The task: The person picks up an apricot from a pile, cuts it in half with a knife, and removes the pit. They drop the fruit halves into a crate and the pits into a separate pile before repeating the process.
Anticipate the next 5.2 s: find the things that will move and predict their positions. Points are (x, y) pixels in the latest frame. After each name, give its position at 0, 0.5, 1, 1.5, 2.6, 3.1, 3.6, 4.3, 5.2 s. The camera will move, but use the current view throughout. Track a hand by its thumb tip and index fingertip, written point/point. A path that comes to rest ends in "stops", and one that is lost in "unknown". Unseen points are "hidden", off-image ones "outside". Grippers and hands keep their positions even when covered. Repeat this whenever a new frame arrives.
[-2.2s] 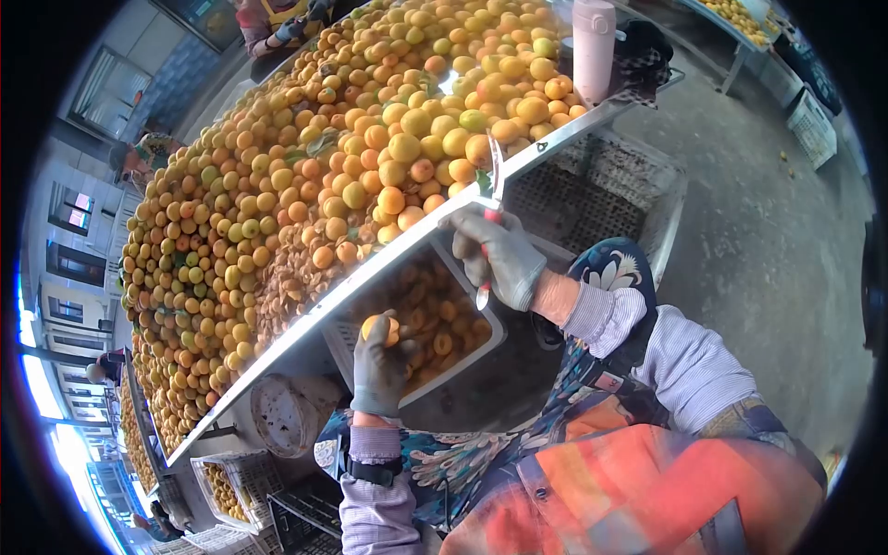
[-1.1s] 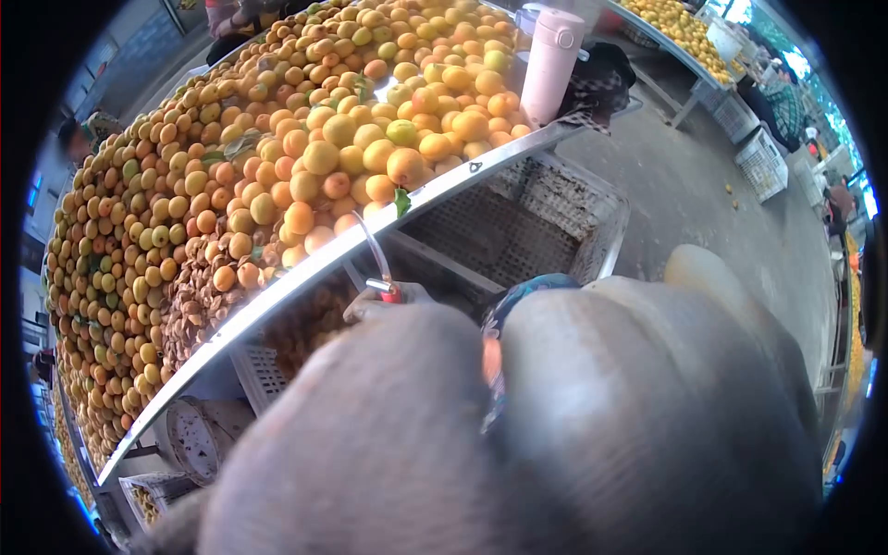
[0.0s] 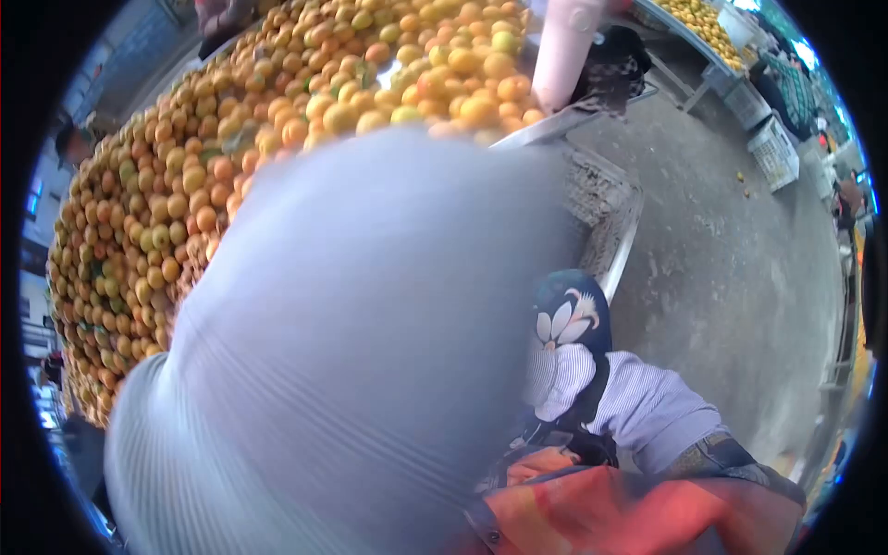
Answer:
red-handled curved knife: hidden (375, 372) (370, 364) (385, 322) (401, 382) (391, 403) (426, 353) (406, 439) (404, 425)
orange apricot with a leaf: hidden (424, 146) (372, 102) (322, 384) (353, 433) (405, 454) (399, 445) (344, 457) (351, 451)
left hand: (444, 275)/(459, 219) (424, 171)/(411, 131) (381, 132)/(365, 98) (333, 396)/(310, 340) (379, 444)/(345, 400) (421, 469)/(396, 419) (420, 460)/(392, 408) (367, 472)/(330, 418) (372, 460)/(342, 404)
right hand: (375, 348)/(371, 348) (366, 392)/(380, 386) (367, 385)/(373, 378) (352, 338)/(348, 341) (370, 397)/(360, 386) (340, 414)/(321, 419) (401, 319)/(367, 347) (395, 461)/(395, 451) (396, 444)/(402, 435)

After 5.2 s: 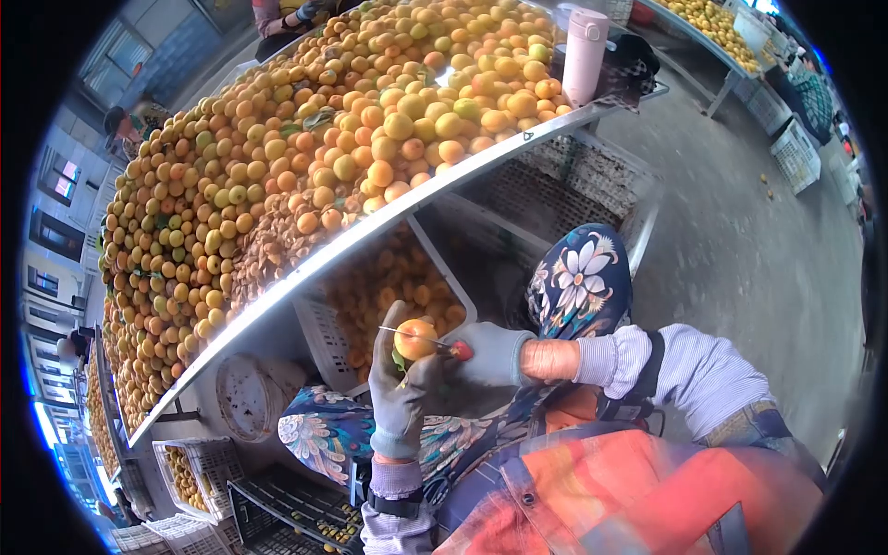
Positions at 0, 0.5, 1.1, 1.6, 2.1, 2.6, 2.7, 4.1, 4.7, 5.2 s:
red-handled curved knife: (455, 348) (454, 340) (460, 331) (453, 335) (458, 337) (437, 334) (457, 297) (425, 287) (399, 248) (429, 249)
orange apricot with a leaf: (415, 339) (406, 319) (423, 310) (422, 316) (433, 313) (397, 311) (394, 321) (367, 333) (392, 356) (416, 352)
left hand: (432, 348)/(408, 309) (420, 329)/(408, 301) (439, 316)/(418, 292) (432, 316)/(426, 304) (438, 312)/(441, 310) (400, 313)/(409, 305) (402, 318)/(393, 305) (338, 337)/(375, 317) (349, 351)/(404, 337) (395, 342)/(421, 332)
right hand: (447, 364)/(452, 361) (453, 360)/(455, 358) (457, 351)/(457, 351) (447, 349)/(452, 352) (448, 355)/(451, 359) (423, 342)/(426, 342) (425, 313)/(427, 320) (401, 290)/(396, 303) (359, 253)/(358, 271) (397, 255)/(389, 271)

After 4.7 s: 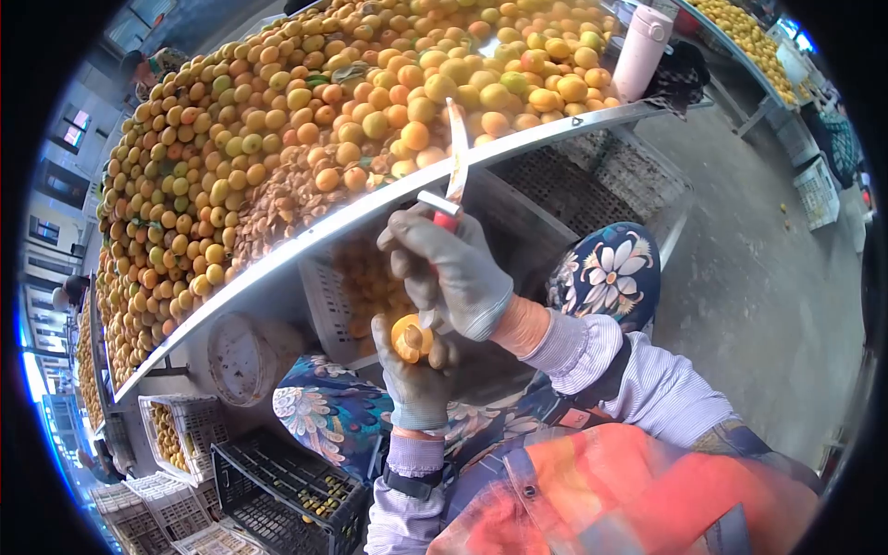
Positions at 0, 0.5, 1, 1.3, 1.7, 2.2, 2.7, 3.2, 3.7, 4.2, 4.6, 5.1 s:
red-handled curved knife: (445, 219) (472, 225) (491, 247) (495, 239) (511, 208) (450, 279) (628, 139) (516, 108) (542, 148) (504, 285) (505, 302) (495, 311)
orange apricot with a leaf: (411, 337) (436, 335) (449, 330) (454, 326) (445, 318) (419, 295) hidden hidden hidden hidden hidden hidden
yellow-orange apricot: (440, 87) (440, 87) (440, 87) (440, 87) (440, 87) (440, 87) (440, 87) (440, 87) (428, 73) (454, 249) (459, 269) (458, 281)
left hand: (363, 327)/(426, 318) (416, 321)/(443, 313) (411, 313)/(467, 322) (419, 305)/(464, 326) (409, 297)/(467, 305) (388, 269)/(426, 289) (406, 278)/(395, 263) (438, 112)/(411, 79) (441, 83)/(418, 60) (469, 259)/(435, 220) (481, 287)/(451, 245) (479, 294)/(453, 253)
right hand: (398, 220)/(394, 240) (436, 227)/(424, 244) (474, 214)/(463, 234) (469, 217)/(457, 240) (479, 201)/(464, 219) (436, 290)/(443, 278) (595, 140)/(599, 134) (496, 112)/(495, 111) (516, 154)/(514, 163) (485, 305)/(495, 311) (492, 313)/(496, 313) (484, 325)/(484, 324)

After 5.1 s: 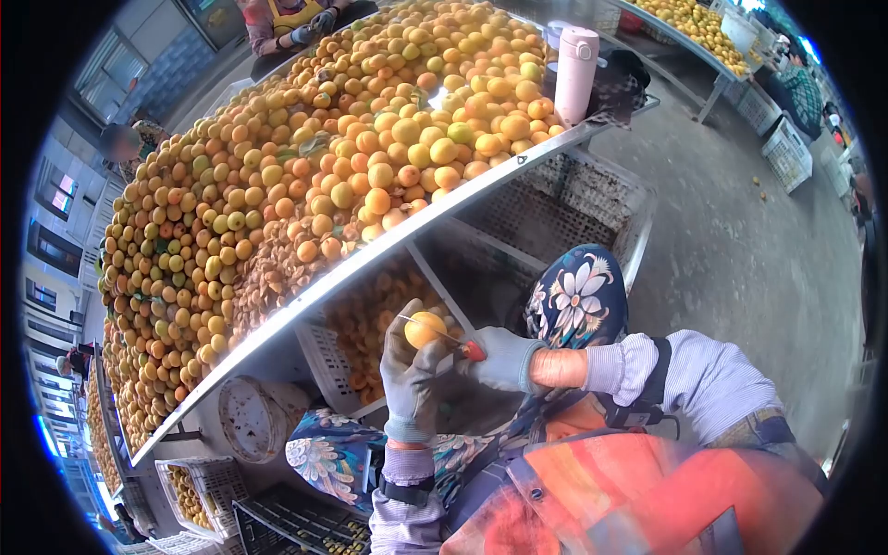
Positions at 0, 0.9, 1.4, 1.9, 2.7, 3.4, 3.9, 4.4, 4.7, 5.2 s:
red-handled curved knife: (469, 350) (466, 353) (468, 359) (477, 360) (466, 356) (453, 369) (459, 305) (433, 312) (427, 313) (411, 302)
yellow-orange apricot: (425, 330) (433, 336) (419, 332) (431, 339) (434, 338) (419, 344) (427, 343) (418, 347) (413, 348) (387, 374)
left hand: (441, 340)/(419, 306) (440, 342)/(431, 313) (410, 339)/(431, 317) (432, 343)/(430, 327) (428, 336)/(446, 331) (405, 341)/(427, 327) (430, 348)/(408, 320) (418, 331)/(414, 328) (389, 333)/(421, 342) (349, 369)/(399, 355)
right hand: (461, 363)/(461, 362) (460, 374)/(462, 371) (460, 372)/(460, 373) (467, 370)/(468, 370) (459, 367)/(462, 369) (451, 399)/(451, 401) (433, 313)/(433, 318) (411, 314)/(421, 330) (407, 319)/(423, 330) (395, 302)/(400, 309)

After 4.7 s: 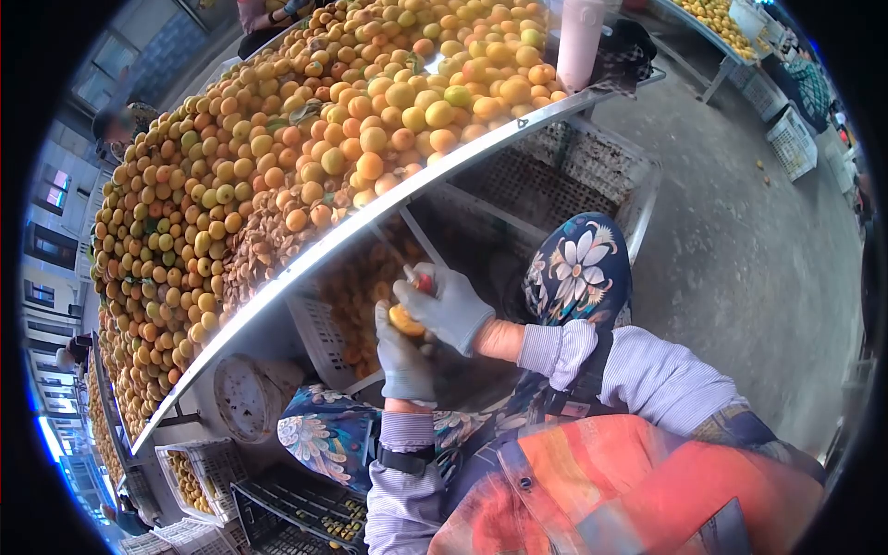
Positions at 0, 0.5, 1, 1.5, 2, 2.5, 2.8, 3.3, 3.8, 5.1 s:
red-handled curved knife: (420, 282) (404, 270) (408, 262) (452, 257) (462, 254) (458, 239) (477, 188) (479, 166) (494, 155) (460, 186)
yellow-orange apricot: (407, 319) (379, 347) (417, 357) (429, 357) (438, 348) (422, 330) (362, 318) (232, 230) (329, 285) hidden
left hand: (381, 303)/(415, 313) (339, 343)/(391, 326) (439, 361)/(387, 337) (397, 340)/(435, 342) (404, 330)/(442, 335) (429, 326)/(436, 316) (371, 305)/(378, 299) (247, 222)/(238, 227) (331, 287)/(307, 261) (363, 203)/(349, 176)
right hand: (399, 287)/(416, 300) (387, 270)/(392, 277) (365, 272)/(361, 290) (424, 241)/(414, 263) (432, 242)/(422, 263) (429, 228)/(420, 248) (451, 176)/(440, 197) (456, 159)/(448, 177) (467, 148)/(458, 164) (433, 196)/(432, 210)

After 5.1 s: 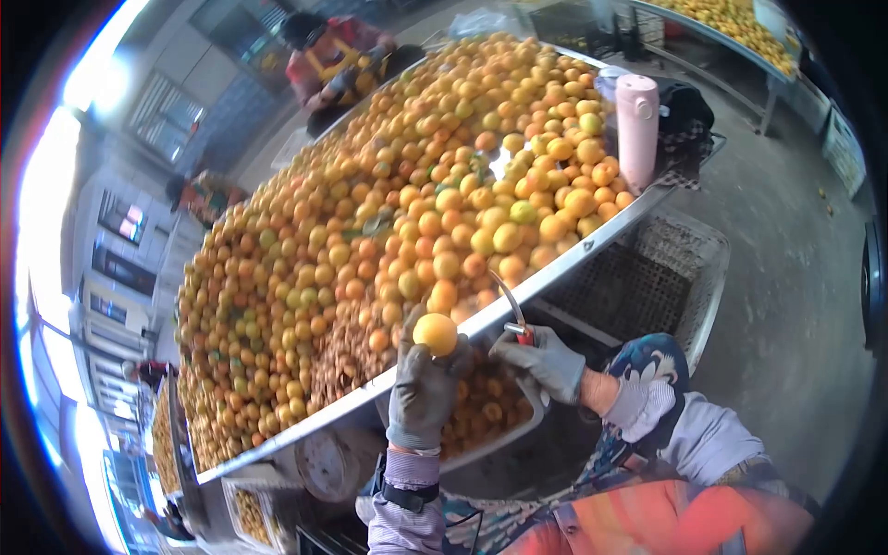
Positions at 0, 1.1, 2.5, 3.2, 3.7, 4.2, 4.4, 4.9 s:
red-handled curved knife: (524, 336) (504, 471) (521, 444) (524, 436) (525, 435) (521, 455) (514, 450) (505, 421)
yellow apricot: (434, 334) (459, 471) (490, 441) (496, 436) (504, 435) (497, 431) (487, 427) (483, 448)
left hand: (436, 356)/(423, 321) (460, 492)/(449, 439) (488, 454)/(494, 418) (484, 438)/(512, 422) (508, 439)/(512, 424) (503, 438)/(499, 422) (486, 437)/(488, 417) (501, 458)/(472, 422)
right hand: (499, 349)/(499, 359) (487, 492)/(492, 492) (512, 466)/(513, 467) (513, 450)/(511, 442) (515, 447)/(518, 443) (509, 483)/(516, 485) (502, 470)/(509, 468) (476, 426)/(476, 432)

